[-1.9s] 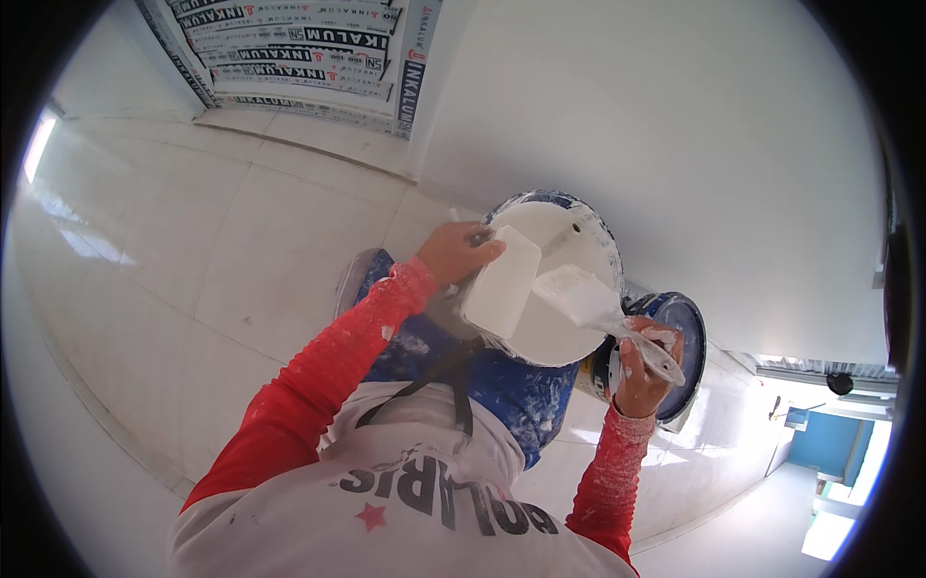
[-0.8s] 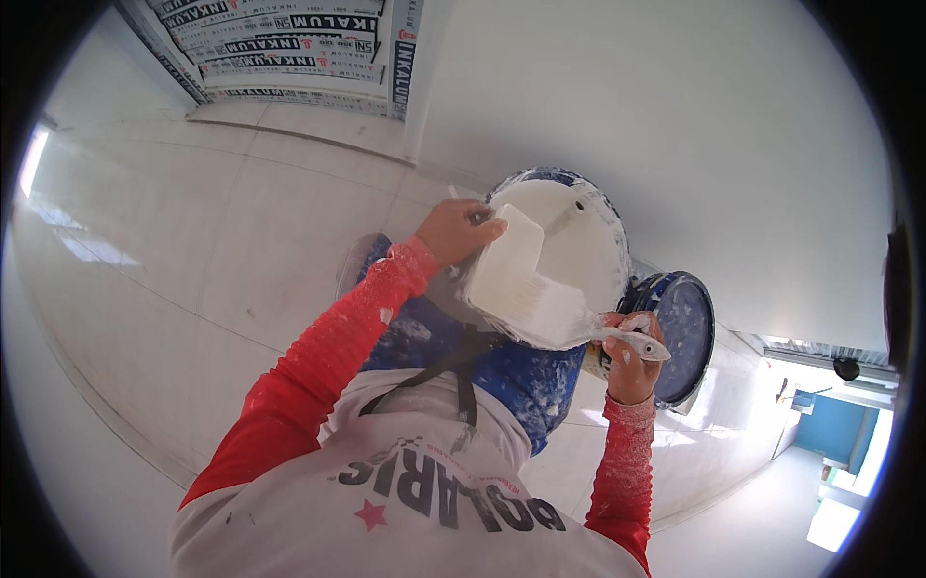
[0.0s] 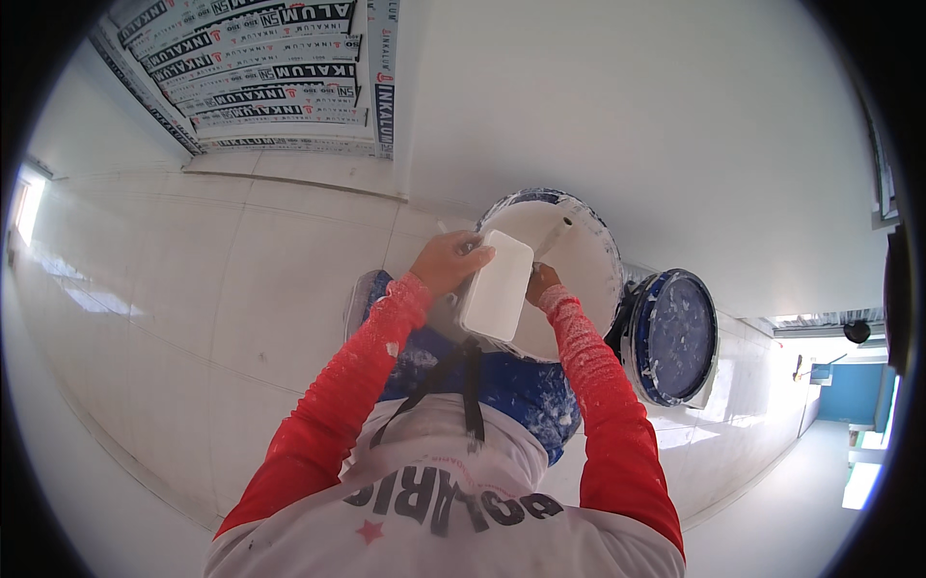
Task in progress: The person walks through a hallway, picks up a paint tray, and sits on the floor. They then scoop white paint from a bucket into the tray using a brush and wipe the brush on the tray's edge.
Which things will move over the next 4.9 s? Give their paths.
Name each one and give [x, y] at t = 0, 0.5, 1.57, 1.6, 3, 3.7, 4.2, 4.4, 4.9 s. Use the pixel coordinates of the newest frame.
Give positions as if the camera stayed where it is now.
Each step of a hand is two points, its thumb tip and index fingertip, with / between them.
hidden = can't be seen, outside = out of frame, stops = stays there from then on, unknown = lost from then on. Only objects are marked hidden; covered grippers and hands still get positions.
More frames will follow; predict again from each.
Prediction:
wide white paint brush: [616, 292] [621, 284] [585, 329] [585, 330] [576, 338] [624, 325] [600, 326] [565, 327] [583, 332]
left hand: [489, 252]/[479, 241] [493, 254]/[481, 239] [501, 261]/[487, 251] [500, 260]/[487, 252] [494, 282]/[466, 261] [493, 276]/[474, 250] stops
right hand: [516, 280]/[518, 273] [631, 285]/[636, 276] [596, 320]/[600, 314] [596, 320]/[600, 314] [586, 334]/[589, 327] [640, 333]/[643, 323] [612, 335]/[621, 325] [584, 328]/[589, 322] [607, 330]/[608, 324]

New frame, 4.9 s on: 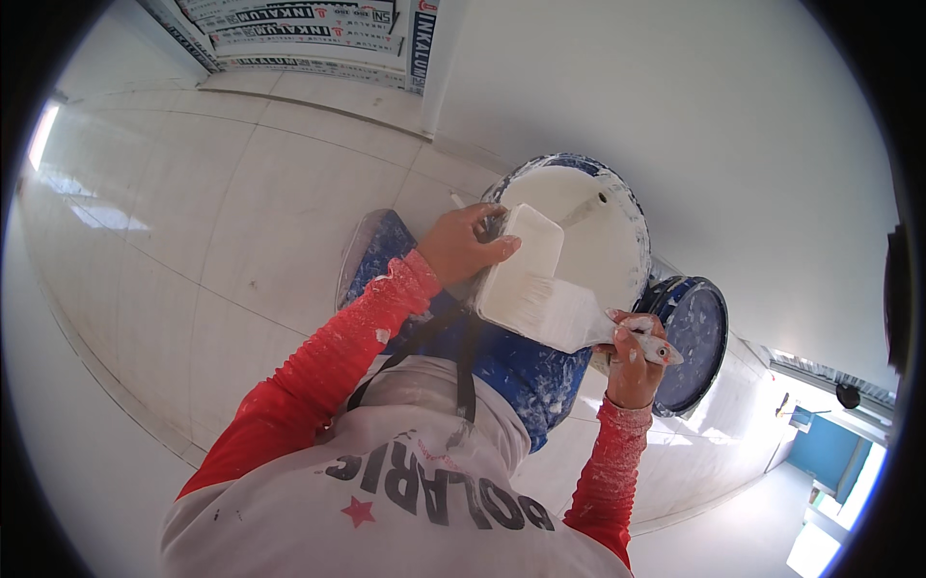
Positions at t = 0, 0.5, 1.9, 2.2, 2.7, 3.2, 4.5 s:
wide white paint brush: [599, 327] [600, 244] [593, 319] [611, 334] [647, 329] [590, 324] [649, 289]
right hand: [625, 331]/[627, 324] [593, 249]/[599, 241] [606, 318]/[612, 310] [628, 334]/[632, 328] [652, 349]/[666, 337] [598, 336]/[613, 323] [659, 294]/[663, 287]

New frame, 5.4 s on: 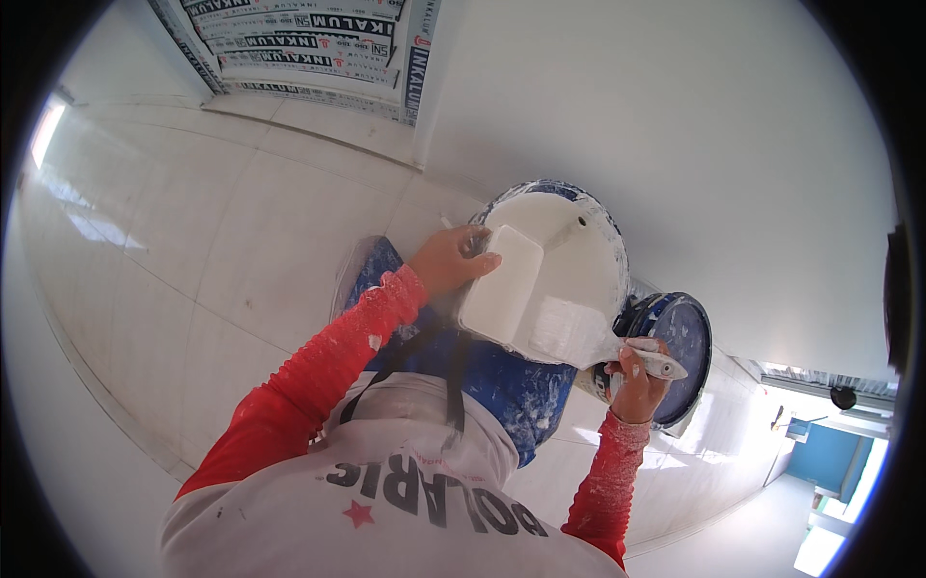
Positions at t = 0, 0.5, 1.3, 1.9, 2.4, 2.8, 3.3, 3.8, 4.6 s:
wide white paint brush: [608, 344] [620, 333] [616, 346] [618, 317] [618, 295] [596, 321] [584, 335] [630, 338] [583, 341]
right hand: [627, 346]/[632, 342] [634, 347]/[654, 345] [633, 347]/[642, 344] [506, 256]/[511, 250] [630, 297]/[632, 291] [619, 326]/[620, 315] [600, 335]/[606, 333] [641, 348]/[651, 337] [604, 361]/[611, 344]

